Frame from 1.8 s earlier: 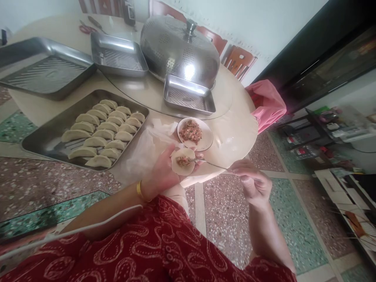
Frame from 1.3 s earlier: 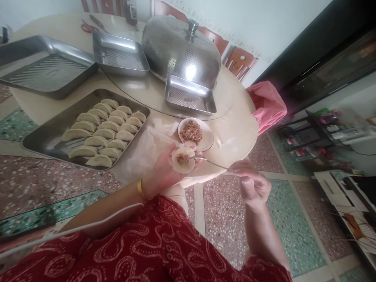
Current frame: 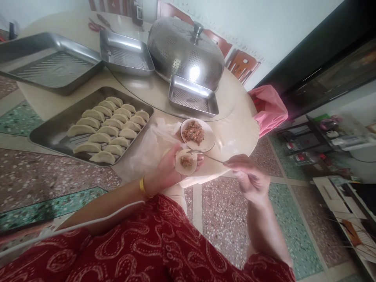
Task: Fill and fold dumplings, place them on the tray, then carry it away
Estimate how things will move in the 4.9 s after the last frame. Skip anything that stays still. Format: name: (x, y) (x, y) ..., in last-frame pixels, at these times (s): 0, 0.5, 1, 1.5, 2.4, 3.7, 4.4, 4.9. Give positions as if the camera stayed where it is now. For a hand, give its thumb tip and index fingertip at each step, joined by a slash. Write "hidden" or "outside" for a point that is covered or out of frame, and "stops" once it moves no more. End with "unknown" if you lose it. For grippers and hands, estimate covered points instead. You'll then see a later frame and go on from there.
round dumpling wrapper with meat filling: (186, 162) (186, 162) (186, 162) (186, 161) (183, 157) (178, 151) (180, 153) (180, 156)
metal spoon: (211, 158) (209, 166) (211, 168) (212, 156) (218, 168) (201, 163) (202, 159) (210, 149)
left hand: (182, 145)/(198, 149) (182, 145)/(196, 150) (183, 144)/(199, 150) (181, 144)/(197, 149) (177, 141)/(193, 145) (170, 140)/(185, 137) (173, 139)/(189, 140) (174, 140)/(191, 141)
right hand: (232, 171)/(228, 168) (221, 177)/(214, 176) (234, 177)/(228, 175) (231, 168)/(230, 164) (227, 178)/(229, 172) (204, 172)/(202, 168) (210, 172)/(204, 167) (216, 157)/(213, 154)

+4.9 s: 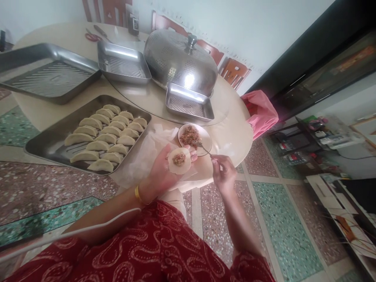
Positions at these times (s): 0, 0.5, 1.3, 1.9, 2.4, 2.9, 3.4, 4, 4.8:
round dumpling wrapper with meat filling: (179, 161) (189, 168) (174, 163) (170, 163) (195, 183) (193, 177) (194, 176) (198, 168) (203, 172)
metal spoon: (208, 153) (203, 157) (194, 169) (202, 150) (214, 144) stops
left hand: (173, 145)/(189, 146) (183, 151)/(200, 155) (168, 149)/(185, 151) (164, 150)/(182, 151) (195, 161)/(210, 170) (189, 161)/(201, 165) (189, 161)/(201, 165) (191, 155)/(203, 157) (192, 156)/(211, 160)
right hand: (214, 161)/(211, 157) (202, 167)/(197, 162) (192, 168)/(192, 174) (203, 149)/(203, 153) (203, 173)/(199, 171) (201, 166)/(199, 165) (199, 164)/(198, 164) (239, 146)/(231, 145) (224, 169)/(202, 158)

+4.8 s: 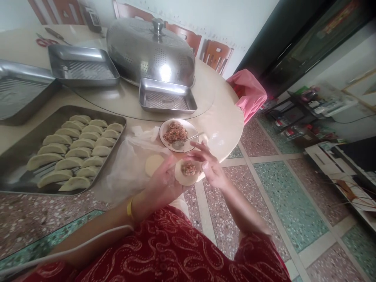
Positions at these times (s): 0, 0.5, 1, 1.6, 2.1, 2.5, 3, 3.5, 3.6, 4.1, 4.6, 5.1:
round dumpling wrapper with meat filling: (187, 171) (181, 167) (181, 165) (179, 159) (178, 155) (179, 154) (177, 155) (181, 157) (180, 158) (186, 161) (187, 162) (181, 160)
left hand: (174, 155)/(195, 156) (167, 153)/(191, 155) (165, 149)/(190, 154) (164, 143)/(190, 149) (166, 140)/(185, 134) (165, 139)/(186, 136) (163, 140)/(189, 140) (165, 143)/(191, 143) (166, 145)/(190, 144) (173, 147)/(195, 144) (174, 146)/(198, 149) (168, 146)/(187, 146)
right hand: (204, 164)/(184, 156) (205, 166)/(188, 155) (208, 170)/(191, 155) (205, 181)/(193, 165) (220, 137)/(213, 136) (230, 143)/(217, 136) (201, 174)/(186, 161) (179, 195)/(173, 173) (175, 197)/(170, 174) (228, 134)/(219, 135) (221, 148)/(206, 140) (179, 183)/(171, 164)

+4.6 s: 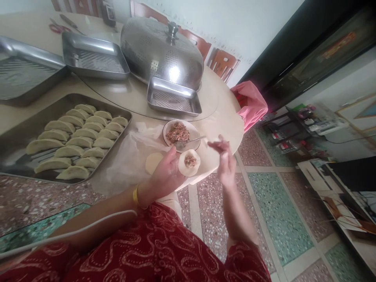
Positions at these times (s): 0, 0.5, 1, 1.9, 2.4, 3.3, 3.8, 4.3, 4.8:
round dumpling wrapper with meat filling: (189, 163) (183, 160) (182, 154) (182, 154) (183, 156) (188, 168) (190, 170) (189, 179) (184, 180)
left hand: (177, 146)/(201, 151) (172, 145)/(191, 147) (165, 143)/(191, 152) (165, 141)/(191, 140) (166, 140)/(193, 143) (185, 153)/(205, 156) (189, 156)/(206, 163) (194, 177)/(197, 181) (187, 178)/(192, 178)
right hand: (223, 153)/(209, 143) (180, 182)/(173, 163) (195, 176)/(184, 174) (179, 188)/(174, 177) (186, 189)/(179, 182) (193, 180)/(192, 181) (194, 176)/(194, 180) (181, 189)/(182, 193) (190, 183)/(189, 184)

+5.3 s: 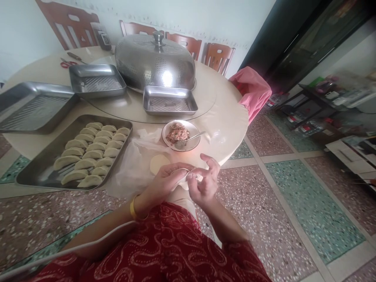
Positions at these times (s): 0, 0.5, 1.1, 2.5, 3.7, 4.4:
round dumpling wrapper with meat filling: (187, 174) (186, 169) (178, 172) (170, 172) (166, 173) (164, 173)
left hand: (188, 172)/(195, 173) (185, 167)/(192, 166) (175, 168)/(175, 170) (166, 170)/(166, 173) (167, 168)/(166, 171) (159, 170)/(159, 176)
right hand: (191, 175)/(192, 174) (187, 170)/(181, 166) (184, 170)/(180, 167) (175, 172)/(172, 169) (168, 174)/(162, 168) (171, 174)/(165, 173)

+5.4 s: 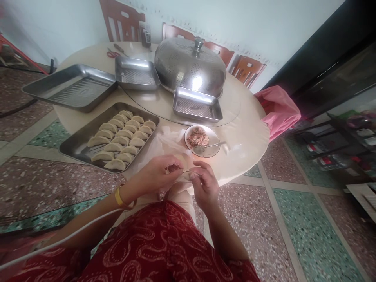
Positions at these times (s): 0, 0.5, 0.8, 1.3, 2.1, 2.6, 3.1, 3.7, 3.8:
right hand: (192, 174)/(188, 173) (187, 178)/(182, 177) (188, 177)/(183, 176) (188, 176)/(183, 176) (185, 174)/(181, 173) (187, 172)/(183, 163) (188, 171)/(182, 169) stops

